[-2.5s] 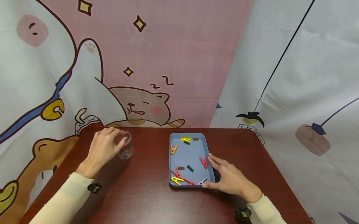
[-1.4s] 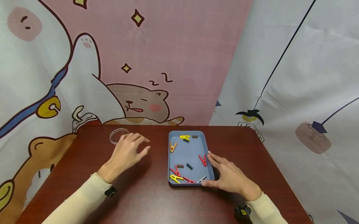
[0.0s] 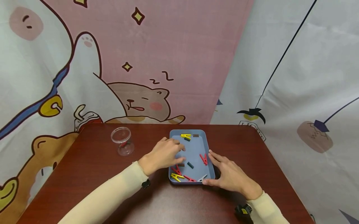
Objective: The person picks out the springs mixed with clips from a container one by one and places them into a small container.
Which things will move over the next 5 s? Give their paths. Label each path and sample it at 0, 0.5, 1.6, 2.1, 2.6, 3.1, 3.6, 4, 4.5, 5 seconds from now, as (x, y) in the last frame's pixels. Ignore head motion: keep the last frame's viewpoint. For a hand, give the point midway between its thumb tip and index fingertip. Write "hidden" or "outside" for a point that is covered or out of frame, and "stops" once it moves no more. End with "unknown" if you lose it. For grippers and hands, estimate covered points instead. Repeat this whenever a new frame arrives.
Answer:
dark green spring: (191, 165) (191, 165) hidden (193, 165) (193, 163) (192, 162) (189, 160) (184, 159) (174, 157) (165, 156)
left hand: (189, 156) (194, 161) (199, 169) (199, 169) (199, 167) (197, 166) (194, 164) (189, 162) (180, 160) (170, 159)

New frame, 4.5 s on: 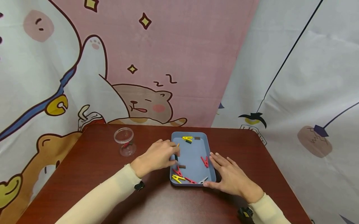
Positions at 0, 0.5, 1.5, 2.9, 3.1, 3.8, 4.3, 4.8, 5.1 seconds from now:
dark green spring: (176, 158) (167, 157) (152, 144) (127, 133) (125, 133) (124, 134) (134, 148) stops
left hand: (181, 161) (172, 159) (156, 145) (131, 133) (129, 134) (129, 133) (129, 133) (130, 133) (132, 134)

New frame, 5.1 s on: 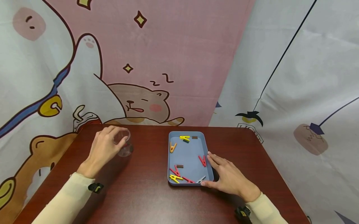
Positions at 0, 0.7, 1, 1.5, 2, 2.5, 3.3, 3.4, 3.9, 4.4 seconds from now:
left hand: (129, 135) (133, 135) (136, 136) (141, 138) (150, 143) (158, 148) (171, 154) (172, 155) (179, 159) (184, 163)

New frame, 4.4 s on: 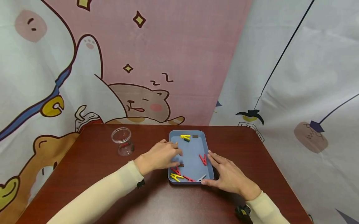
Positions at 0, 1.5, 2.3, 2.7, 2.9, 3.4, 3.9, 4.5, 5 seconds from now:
brown spring: (181, 166) hidden (184, 161) (182, 158) (179, 156) (170, 152) (156, 145) (141, 138) (128, 133)
left hand: (184, 162) (186, 168) (189, 163) (188, 161) (184, 160) (175, 154) (163, 147) (147, 139) (135, 134)

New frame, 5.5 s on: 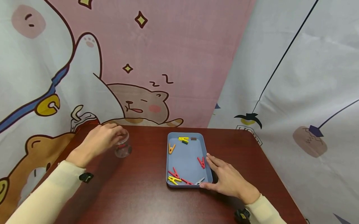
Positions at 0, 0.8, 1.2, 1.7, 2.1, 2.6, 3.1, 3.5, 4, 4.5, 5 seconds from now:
yellow clip: (183, 139) (183, 139) (183, 139) (183, 139) (183, 139) (183, 139) (183, 139) (183, 139) (183, 139) (183, 139) (192, 142)
left hand: (126, 136) (126, 137) (124, 139) (128, 136) (141, 137) (161, 141) (180, 140) (188, 137) (191, 141) (191, 145) (194, 148)

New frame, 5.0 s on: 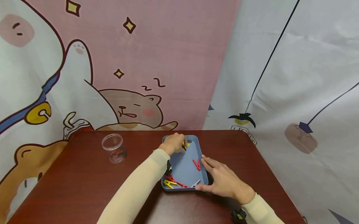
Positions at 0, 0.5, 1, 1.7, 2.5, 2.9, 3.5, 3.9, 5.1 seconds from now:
dark green spring: (184, 147) (184, 148) (180, 146) (176, 145) (167, 145) (157, 143) (138, 140) (125, 139) (108, 141)
left hand: (189, 150) (188, 149) (185, 147) (182, 147) (172, 146) (161, 145) (142, 142) (129, 140) (114, 143)

